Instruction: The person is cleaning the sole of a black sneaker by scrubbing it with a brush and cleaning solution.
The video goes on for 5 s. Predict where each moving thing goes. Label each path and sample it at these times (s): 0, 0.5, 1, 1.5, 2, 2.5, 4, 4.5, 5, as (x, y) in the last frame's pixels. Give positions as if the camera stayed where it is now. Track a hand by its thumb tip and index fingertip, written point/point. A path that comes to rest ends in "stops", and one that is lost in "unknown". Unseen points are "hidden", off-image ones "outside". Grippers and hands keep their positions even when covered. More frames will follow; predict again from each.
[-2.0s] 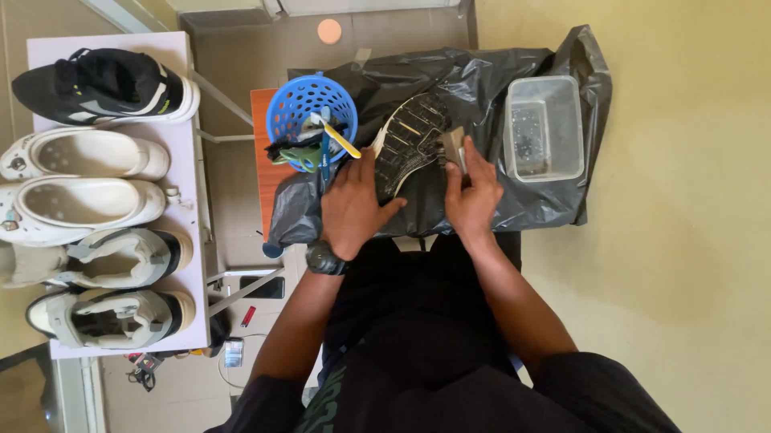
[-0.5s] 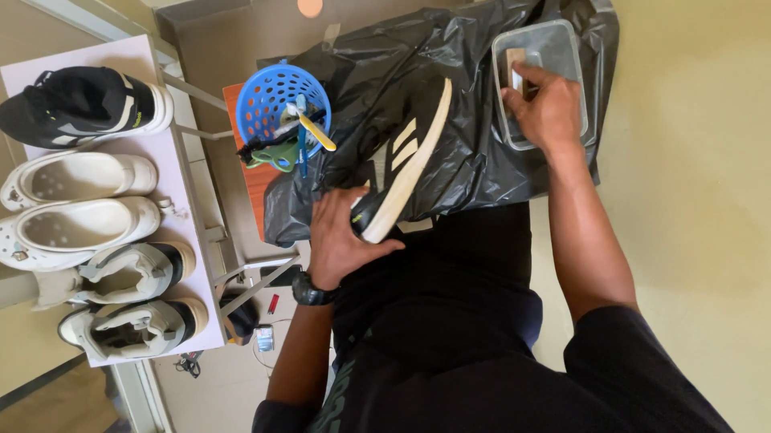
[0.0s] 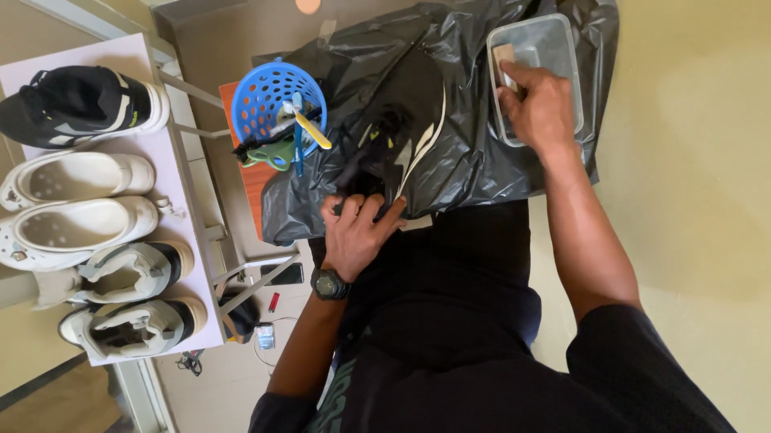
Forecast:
black sneaker with white stripes: (393, 135) (401, 132) (403, 132) (404, 128) (399, 109) (398, 115) stops
wooden scrub brush: (506, 71) (506, 68) (508, 69) (510, 66) (509, 67) (449, 102) (394, 178) (433, 106) (422, 133)
left hand: (406, 213)/(400, 200) (418, 185)/(393, 161) (400, 170)/(397, 139) (408, 176)/(378, 165) (393, 150)/(380, 143) (386, 145)/(378, 141) (379, 187)/(365, 169) (372, 180)/(364, 171) (374, 177)/(363, 170)
right hand: (503, 91)/(506, 62) (504, 88)/(506, 63) (505, 89)/(504, 64) (506, 87)/(506, 61) (505, 89)/(506, 61) (453, 122)/(454, 94) (400, 191)/(404, 164) (437, 125)/(438, 98) (418, 151)/(425, 130)

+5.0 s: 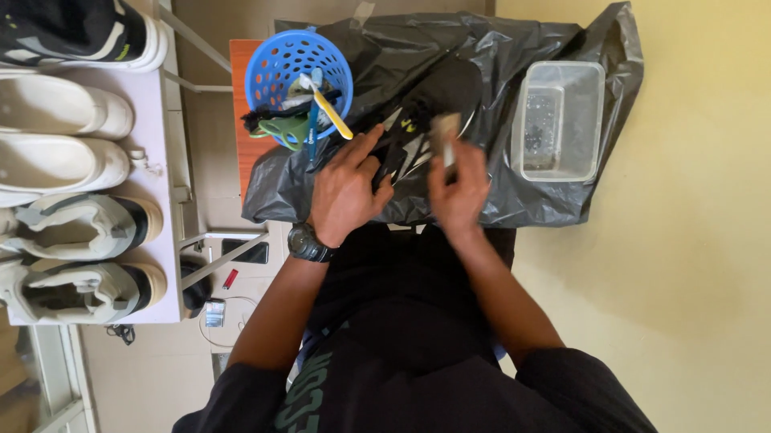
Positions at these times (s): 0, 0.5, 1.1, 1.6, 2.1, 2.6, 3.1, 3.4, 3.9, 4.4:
wooden scrub brush: (445, 141) (441, 140) (477, 99) (405, 171) (477, 94) (413, 164) (465, 106) (445, 125) (417, 153) (486, 87)
right hand: (437, 158)/(448, 139) (437, 159)/(446, 142) (470, 117)/(480, 96) (403, 189)/(410, 168) (473, 113)/(480, 93) (411, 185)/(418, 162) (462, 127)/(471, 101) (443, 147)/(452, 123) (415, 173)/(422, 149) (480, 108)/(492, 83)

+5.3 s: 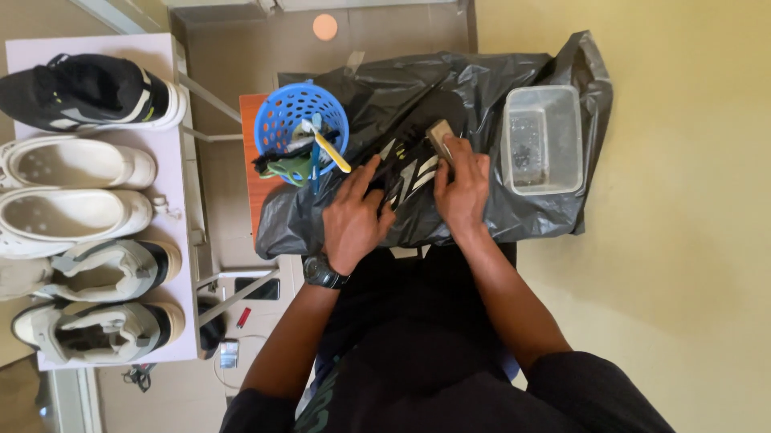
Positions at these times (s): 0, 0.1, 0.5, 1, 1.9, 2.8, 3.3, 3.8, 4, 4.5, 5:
wooden scrub brush: (442, 142) (452, 130) (429, 158) (414, 181) (406, 186) (447, 125) (412, 178) (423, 162) (426, 149) (454, 134) (407, 192)
right hand: (444, 160)/(445, 138) (450, 148)/(453, 127) (429, 179)/(432, 155) (415, 197)/(418, 175) (406, 203)/(410, 175) (447, 144)/(449, 117) (414, 197)/(416, 168) (425, 181)/(427, 157) (432, 164)/(428, 140) (457, 155)/(459, 128) (410, 211)/(411, 184)

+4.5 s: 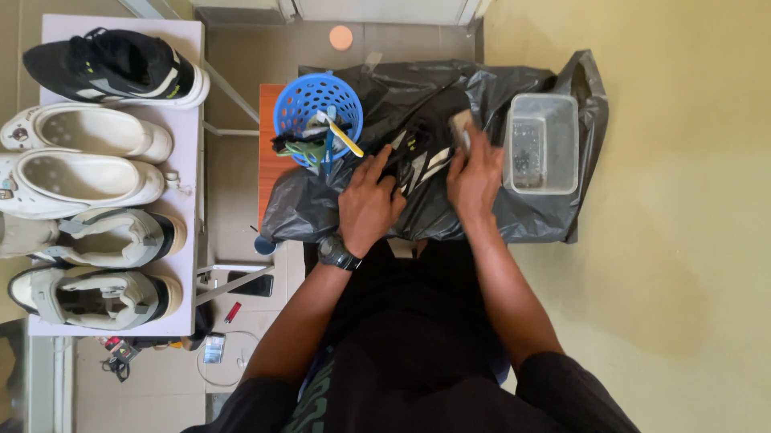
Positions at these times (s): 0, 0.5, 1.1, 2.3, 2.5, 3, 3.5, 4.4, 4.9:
wooden scrub brush: (463, 131) (414, 181) (465, 126) (478, 114) (462, 134) (420, 182) (463, 135) (436, 169) (465, 102)
left hand: (397, 189)/(393, 180) (395, 194)/(390, 178) (397, 195)/(395, 172) (402, 195)/(407, 166) stops
right hand: (463, 152)/(467, 125) (416, 200)/(419, 173) (464, 145)/(469, 118) (475, 131)/(483, 105) (461, 155)/(467, 128) (420, 200)/(429, 175) (460, 153)/(468, 128) (433, 183)/(441, 161) (464, 122)/(465, 98)

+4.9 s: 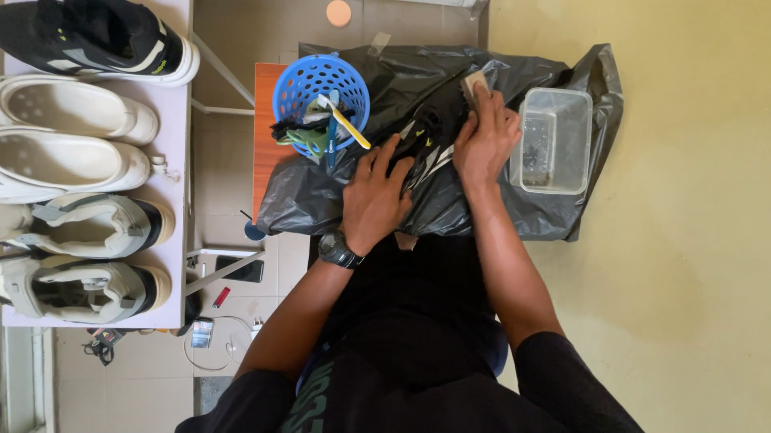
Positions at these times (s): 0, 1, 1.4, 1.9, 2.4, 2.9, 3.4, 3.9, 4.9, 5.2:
wooden scrub brush: (477, 91) (477, 78) (444, 130) (477, 68) (446, 127) (463, 93) (453, 113) (500, 159) (532, 121) (530, 120)
left hand: (404, 188)/(410, 159) (402, 190)/(410, 162) (406, 188)/(406, 161) (405, 190)/(410, 162) (406, 190)/(407, 164) (403, 189)/(408, 163) (405, 190)/(406, 163) (416, 179)/(408, 162) (419, 169)/(430, 145) (429, 162)/(444, 137)
right hand: (474, 113)/(477, 87) (480, 105)/(476, 73) (447, 148)/(445, 120) (478, 91)/(475, 65) (446, 150)/(447, 120) (469, 114)/(463, 89) (456, 135)/(453, 107) (497, 175)/(518, 146) (529, 135)/(531, 111) (527, 134)/(528, 110)

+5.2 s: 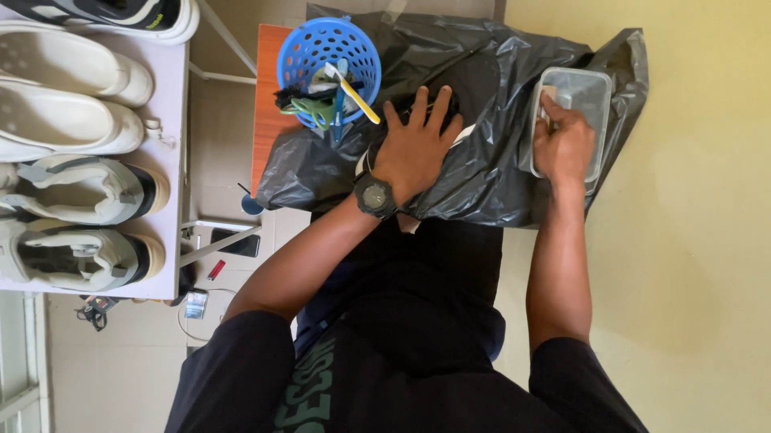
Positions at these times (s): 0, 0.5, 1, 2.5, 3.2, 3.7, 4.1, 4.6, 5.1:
wooden scrub brush: (547, 106) (547, 107) (548, 106) (547, 106) (559, 107) (564, 100) (555, 99) (540, 101) (539, 107)
right hand: (542, 121)/(546, 95) (543, 121)/(544, 100) (547, 119)/(545, 98) (544, 120)/(543, 99) (551, 117)/(555, 101) (557, 114)/(562, 94) (551, 118)/(544, 94) (537, 115)/(543, 90) (537, 117)/(538, 101)

